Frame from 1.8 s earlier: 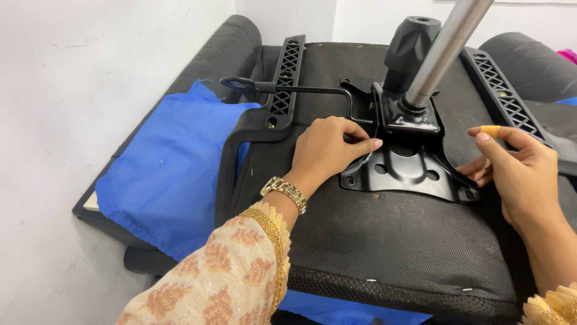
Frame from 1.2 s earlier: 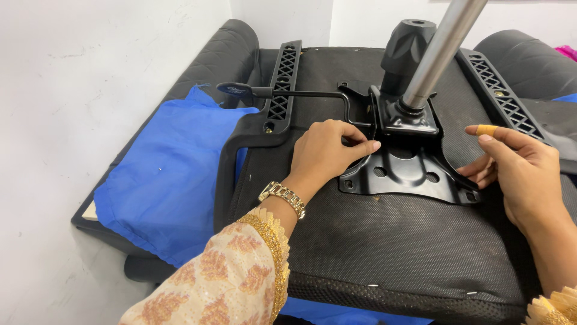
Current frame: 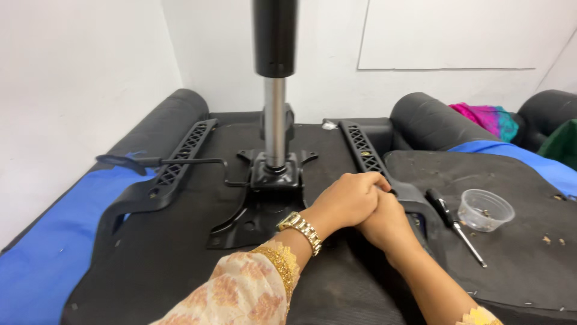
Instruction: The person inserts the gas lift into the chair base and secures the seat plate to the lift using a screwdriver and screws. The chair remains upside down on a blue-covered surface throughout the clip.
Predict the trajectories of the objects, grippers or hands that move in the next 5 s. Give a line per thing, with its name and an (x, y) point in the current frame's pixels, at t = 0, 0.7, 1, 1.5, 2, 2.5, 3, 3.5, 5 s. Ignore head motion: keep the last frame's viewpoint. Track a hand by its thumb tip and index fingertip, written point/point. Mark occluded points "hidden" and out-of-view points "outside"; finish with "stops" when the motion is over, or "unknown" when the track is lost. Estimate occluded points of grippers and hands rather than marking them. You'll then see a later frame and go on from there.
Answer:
black-handled screwdriver: (453, 223) (453, 223) (453, 223) (454, 230) (452, 219) (436, 141) (351, 161) (404, 139) (447, 145)
clear plastic tub of screws: (484, 211) (484, 211) (484, 211) (486, 221) (490, 229) (457, 146) (360, 170) (359, 179) (360, 174)
left hand: (373, 188)/(386, 188) (430, 197)/(423, 191) (425, 206)/(422, 186) (432, 203)/(417, 200) (438, 178)/(437, 180) (381, 137)/(372, 147) (280, 155)/(315, 154) (327, 164)/(338, 162) (354, 165)/(355, 152)
right hand: (349, 212)/(353, 207) (444, 195)/(449, 180) (446, 232)/(454, 202) (451, 241)/(462, 235) (454, 223)/(462, 231) (442, 148)/(440, 151) (364, 165)/(364, 161) (408, 150)/(410, 144) (434, 144)/(406, 154)

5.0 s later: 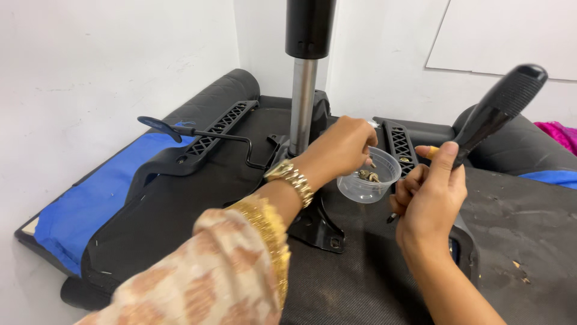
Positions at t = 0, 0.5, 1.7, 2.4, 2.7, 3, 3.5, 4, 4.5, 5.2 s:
black-handled screwdriver: (460, 147) (339, 159) (349, 185) (410, 168) (424, 170) (425, 170) (419, 170) (415, 166) (393, 157) (365, 147)
brass screw with washer: hidden hidden (310, 186) (324, 226) (332, 233) (335, 238) (334, 240) (330, 238) (334, 232) (335, 233)
left hand: (365, 163)/(368, 148) (310, 169)/(313, 155) (321, 183)/(327, 169) (330, 224)/(338, 222) (342, 230)/(339, 231) (344, 234)/(340, 234) (342, 235)/(345, 234) (340, 233)/(348, 231) (343, 248)/(347, 228) (338, 248)/(343, 235)
right hand: (449, 145)/(418, 156) (326, 157)/(325, 171) (339, 189)/(336, 186) (450, 151)/(404, 165) (453, 157)/(415, 160) (455, 160)/(418, 161) (450, 156)/(411, 163) (450, 152)/(406, 151) (422, 135)/(394, 137) (368, 129)/(352, 125)

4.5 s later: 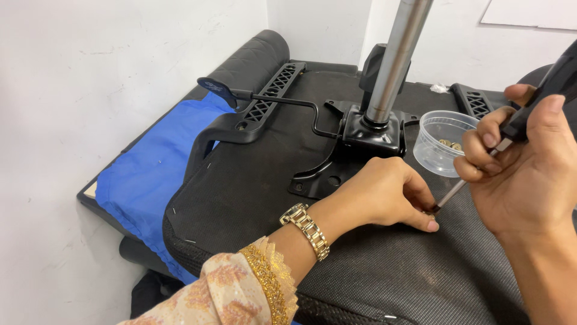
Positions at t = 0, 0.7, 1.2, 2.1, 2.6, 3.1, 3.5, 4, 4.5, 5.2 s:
black-handled screwdriver: (516, 129) (500, 117) (477, 120) (478, 131) (463, 128) (460, 125) (481, 120) (505, 126) (500, 128) (474, 128)
brass screw with washer: (430, 215) (433, 216) (427, 216) (429, 229) (416, 228) (405, 220) (440, 226) (456, 233) (438, 232) (421, 228)
left hand: (432, 231)/(430, 209) (428, 231)/(425, 216) (430, 230)/(422, 217) (431, 228)/(425, 218) (427, 228)/(422, 218) (493, 151)/(459, 133) (508, 128)/(466, 126) (537, 114)/(502, 108) (550, 115)/(505, 110) (543, 110)/(494, 116)
right hand: (564, 101)/(510, 105) (500, 94)/(473, 90) (473, 116)/(457, 100) (468, 106)/(487, 23) outside/(494, 1) outside outside outside outside/(550, 0) outside

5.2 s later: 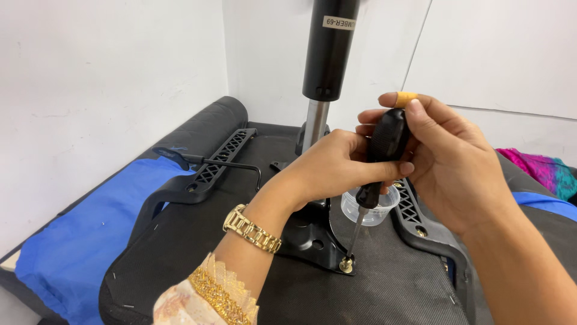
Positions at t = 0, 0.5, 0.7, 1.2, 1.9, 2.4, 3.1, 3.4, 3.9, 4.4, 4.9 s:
brass screw with washer: (346, 265) (349, 270) (350, 271) (350, 268) (356, 262) (357, 271) (359, 268) (354, 268) (350, 270) (355, 274) (352, 267)
left hand: (409, 174)/(390, 174) (402, 164)/(375, 155) (394, 162)/(374, 158) (411, 167)/(392, 153) (409, 169)/(401, 164) (393, 162)/(383, 161) (388, 160)/(378, 163) (386, 153)/(375, 163) (399, 156)/(378, 155) (386, 152)/(371, 147) (381, 146)/(374, 143)
right hand: (415, 99)/(384, 103) (409, 99)/(396, 100) (410, 106)/(397, 92) (415, 101)/(380, 104) (400, 109)/(383, 107) (390, 116)/(381, 103) (387, 117)/(382, 104) (403, 111)/(379, 103) (408, 106)/(383, 104) (377, 115)/(384, 110) (386, 106)/(380, 99)

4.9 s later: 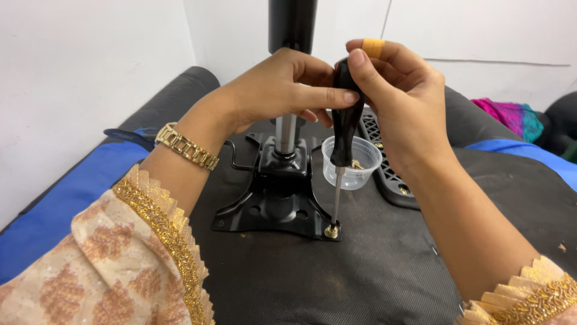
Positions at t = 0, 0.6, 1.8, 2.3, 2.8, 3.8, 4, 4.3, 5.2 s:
black-handled screwdriver: (343, 146) (343, 147) (349, 151) (358, 152) (358, 154) (356, 154) (358, 154) (354, 153) (351, 154)
brass screw with washer: (332, 231) (333, 233) (342, 236) (343, 233) (342, 234) (345, 237) (344, 236) stops
left hand: (354, 103)/(347, 102) (357, 92)/(363, 90) (372, 122)/(369, 98) (385, 112)/(383, 93) (393, 118)/(388, 71) (373, 110)/(348, 40) (369, 114)/(350, 37) (371, 120)/(345, 50) (373, 128)/(358, 55)
right hand: (358, 57)/(351, 51) (351, 60)/(347, 39) (346, 85)/(350, 65) (354, 88)/(362, 62) (357, 80)/(361, 68) (366, 71)/(359, 51) (361, 72)/(353, 54) (369, 63)/(354, 57) (364, 72)/(355, 61)

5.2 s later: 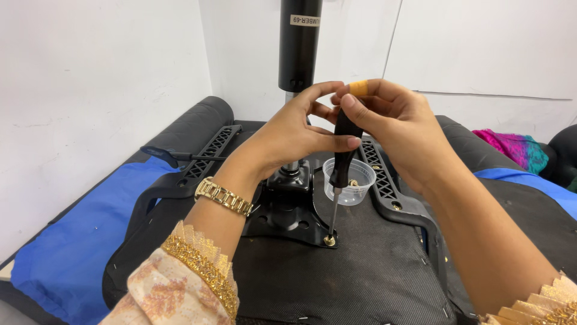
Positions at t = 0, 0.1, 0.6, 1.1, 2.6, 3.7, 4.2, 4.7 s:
left hand: (358, 148)/(347, 89) (355, 146)/(344, 88) (358, 144)/(350, 93) (358, 140)/(346, 98) (366, 145)/(355, 111) (356, 144)/(349, 89) (362, 142)/(353, 93) (367, 141)/(364, 114)
right hand: (347, 104)/(342, 94) (351, 98)/(337, 92) (358, 98)/(344, 96) (357, 97)/(346, 94) (356, 102)/(349, 97) (352, 103)/(338, 93) (358, 100)/(349, 92) (368, 95)/(359, 95)

